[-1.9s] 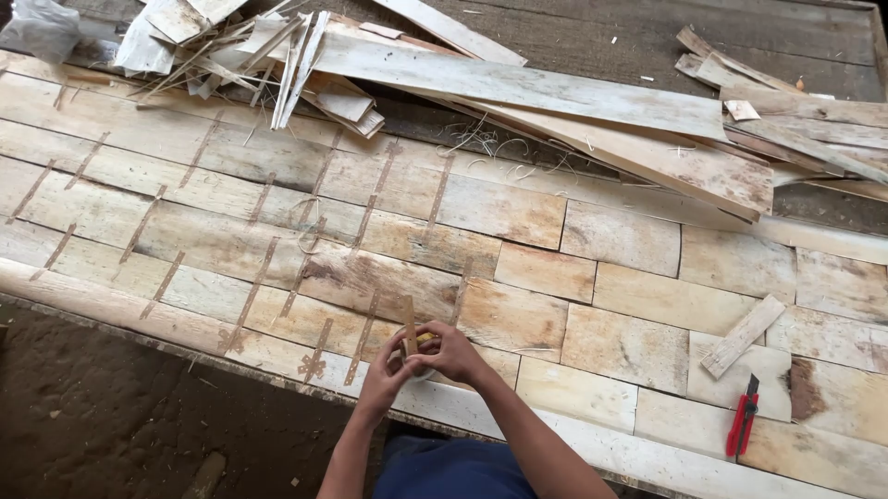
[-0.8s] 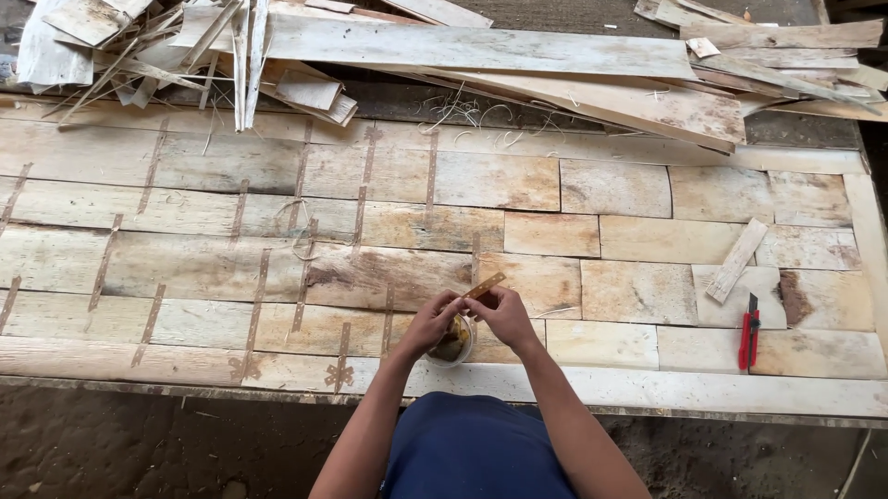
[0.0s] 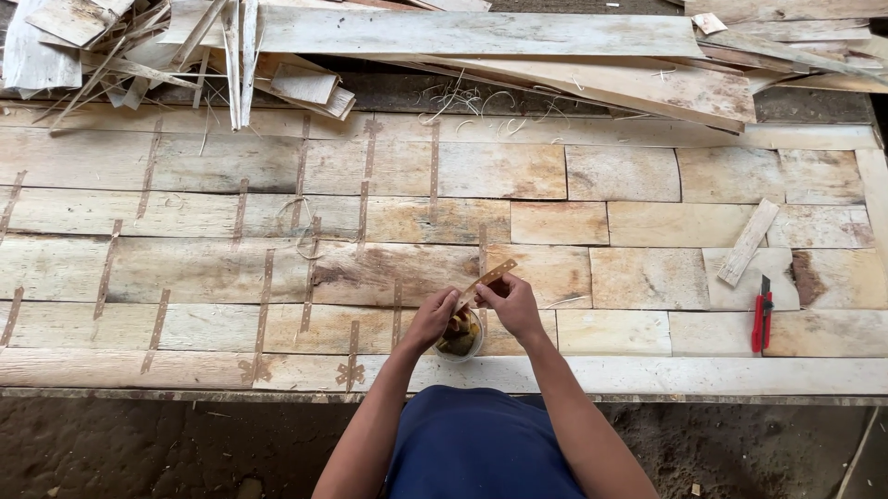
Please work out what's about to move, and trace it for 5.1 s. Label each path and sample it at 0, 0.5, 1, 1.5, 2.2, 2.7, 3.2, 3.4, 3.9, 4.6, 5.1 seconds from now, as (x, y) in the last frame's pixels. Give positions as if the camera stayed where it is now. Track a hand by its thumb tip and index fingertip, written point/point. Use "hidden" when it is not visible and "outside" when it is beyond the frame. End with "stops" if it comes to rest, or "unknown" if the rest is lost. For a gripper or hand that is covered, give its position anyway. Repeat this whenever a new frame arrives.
strip of brown perforated paper tape: (488, 277) (482, 279) (484, 277) (485, 273) (489, 274) (497, 266) (457, 296) stops
left hand: (458, 292)/(468, 303) (457, 297)/(465, 301) (457, 300)/(461, 308) (456, 304)/(459, 314) (447, 305)/(452, 314) (443, 309)/(449, 313) (450, 306)/(443, 300) (449, 307)/(444, 299) (442, 311)/(442, 295) (443, 307)/(439, 294) (446, 303)/(440, 288)
right hand: (477, 285)/(479, 286) (474, 285)/(477, 287) (476, 283)/(479, 285) (480, 278)/(484, 280) (491, 273)/(495, 272) (493, 273)/(494, 273) (443, 307)/(443, 301) stops

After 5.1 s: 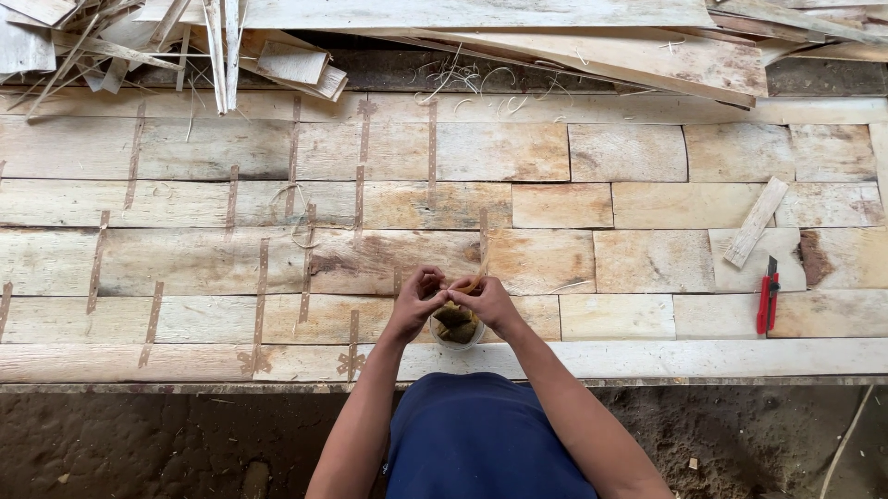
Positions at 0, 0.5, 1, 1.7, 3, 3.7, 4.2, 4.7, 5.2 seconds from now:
strip of brown perforated paper tape: (465, 283) (465, 284) (459, 292) (482, 279) (444, 317) (427, 315) stops
small roll of brown paper tape: (429, 288) (429, 287) (427, 286) hidden (321, 328) stops
left hand: (448, 293)/(441, 277) (445, 298)/(443, 274) (441, 298)/(439, 276) (384, 286)/(388, 281) (438, 326)/(422, 309) (457, 358)/(464, 329) (453, 360)/(461, 325) (454, 361)/(463, 327) (456, 371)/(470, 331)
right hand: (447, 295)/(447, 289) (446, 297)/(446, 290) (439, 292)/(440, 289) (464, 284)/(467, 266) (468, 329)/(466, 324) (465, 335)/(477, 331) (468, 335)/(469, 340) (468, 337)/(464, 343) (472, 331)/(469, 337)

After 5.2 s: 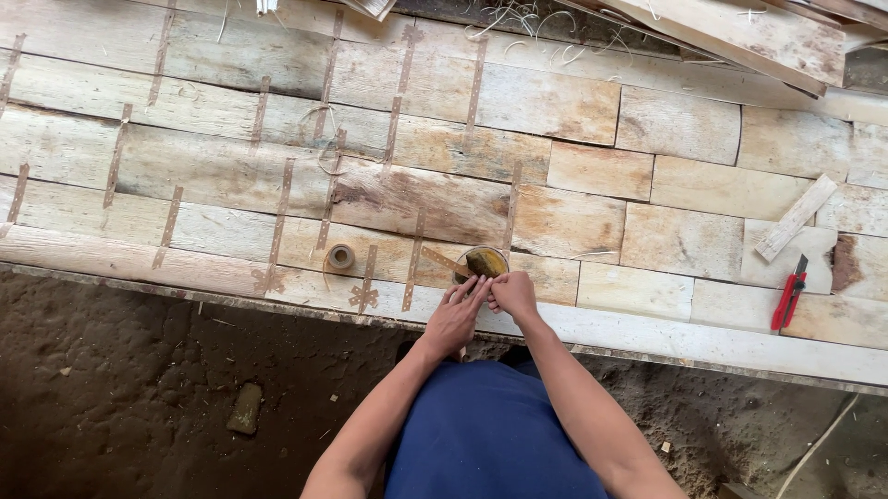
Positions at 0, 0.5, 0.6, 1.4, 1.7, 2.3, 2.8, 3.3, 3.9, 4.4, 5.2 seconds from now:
strip of brown perforated paper tape: (448, 262) (448, 261) (448, 263) (454, 273) (460, 277) (475, 279) (483, 282) (490, 285) (496, 287) (502, 287) (532, 286)
left hand: (469, 318)/(490, 281) (468, 310)/(479, 268) (468, 310)/(478, 267) (468, 310)/(486, 272) (466, 309)/(485, 281) (456, 302)/(482, 280) (458, 301)/(483, 282) (457, 303)/(483, 282) (457, 304)/(483, 282) (455, 306)/(483, 282) (464, 303)/(483, 281)
right hand: (491, 282)/(486, 287) (487, 283)/(486, 286) (487, 282)/(487, 286) (494, 287)/(493, 287) (492, 287)/(494, 289) (493, 287)/(490, 288) (500, 290)/(496, 289) (509, 293)/(506, 291) (513, 296)/(515, 297) (519, 297)/(524, 298) (549, 295)/(556, 294)

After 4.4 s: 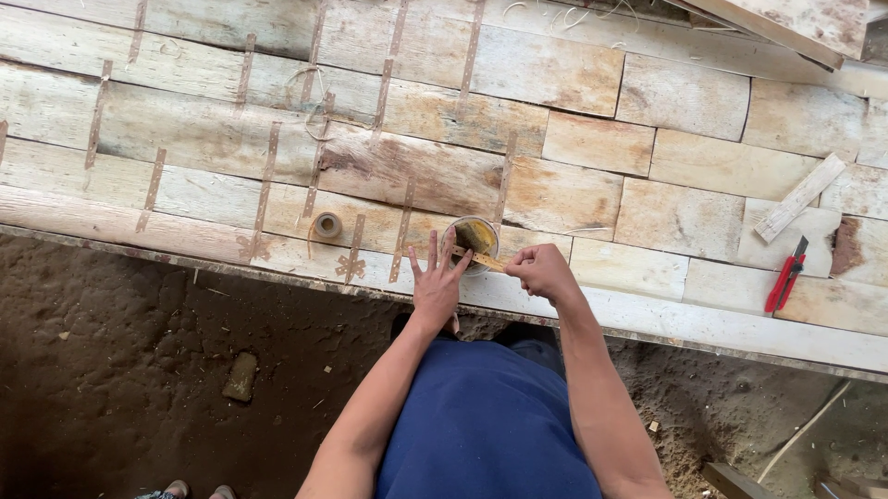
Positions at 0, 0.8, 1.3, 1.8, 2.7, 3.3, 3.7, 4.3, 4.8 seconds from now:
strip of brown perforated paper tape: (488, 261) (516, 259) (532, 227) (541, 217) (528, 163) (518, 159) (505, 176) (528, 185) (570, 177)
left hand: (441, 280)/(471, 256) (450, 277)/(471, 255) (528, 225)/(540, 218) (538, 218)/(553, 201) (523, 164)/(518, 147) (499, 171)/(500, 143) (491, 191)/(500, 162) (511, 205)/(523, 178) (534, 224)/(542, 197)
right hand: (504, 271)/(510, 273) (533, 269)/(540, 268) (542, 240)/(544, 239) (550, 230)/(551, 224) (540, 171)/(543, 155) (533, 160)/(532, 154) (526, 164)/(525, 158) (554, 170)/(555, 166) (611, 148)/(613, 145)

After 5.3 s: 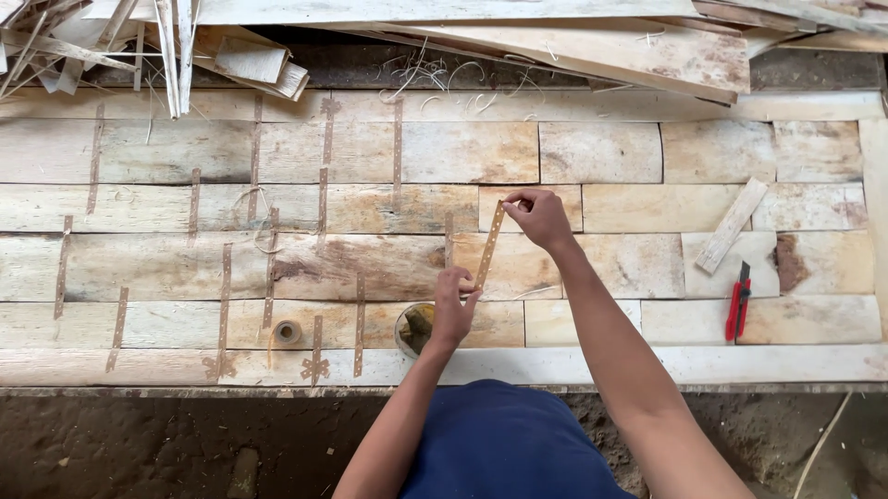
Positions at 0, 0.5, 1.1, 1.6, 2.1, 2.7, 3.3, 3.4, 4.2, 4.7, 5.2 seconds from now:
strip of brown perforated paper tape: (490, 244) (492, 167) (484, 126) (480, 117) (481, 121) (482, 122) (481, 121) (481, 120) (483, 125) (485, 127) (484, 134)
left hand: (482, 292)/(471, 281) (486, 263)/(485, 262) (477, 246)/(478, 244) (477, 242)/(476, 240) (477, 243)/(475, 241) (478, 242)/(476, 240) (478, 242)/(475, 240) (477, 242)/(476, 239) (483, 247)/(480, 241) (482, 247)/(479, 241) (467, 253)/(471, 228)
right hand: (506, 208)/(505, 205) (487, 183)/(487, 179) (481, 171)/(480, 169) (481, 170)/(480, 167) (480, 172)/(482, 169) (480, 172)/(482, 168) (479, 172)/(479, 171) (484, 173)/(478, 172) (503, 190)/(478, 182) (503, 189)/(478, 181) (502, 201)/(474, 183)

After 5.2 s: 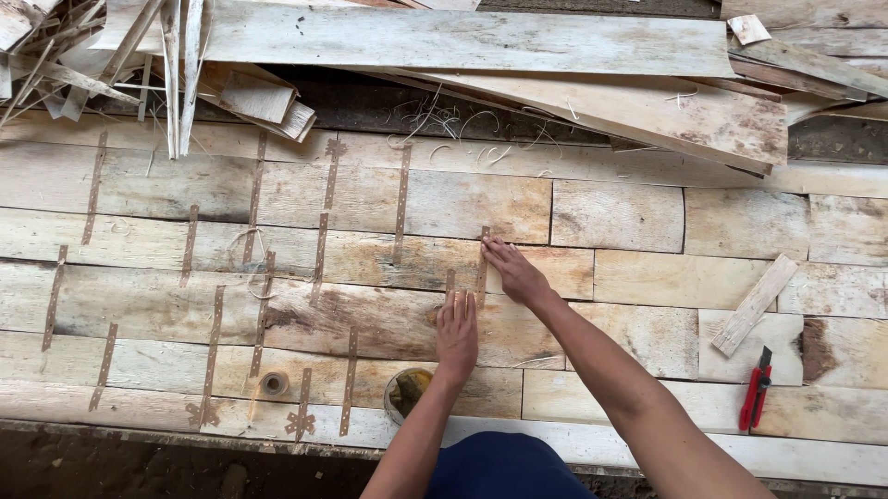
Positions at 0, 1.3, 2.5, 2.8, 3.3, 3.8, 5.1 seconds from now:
strip of brown perforated paper tape: (481, 268) (490, 284) stops
left hand: (465, 326)/(471, 299) (461, 308)/(471, 283) (477, 333)/(485, 299) stops
right hand: (507, 269)/(479, 248) (501, 316)/(476, 297) (502, 309)/(502, 310) (501, 302)/(490, 288) (477, 280)/(483, 257) (474, 272)/(481, 243) (484, 292)/(471, 265)

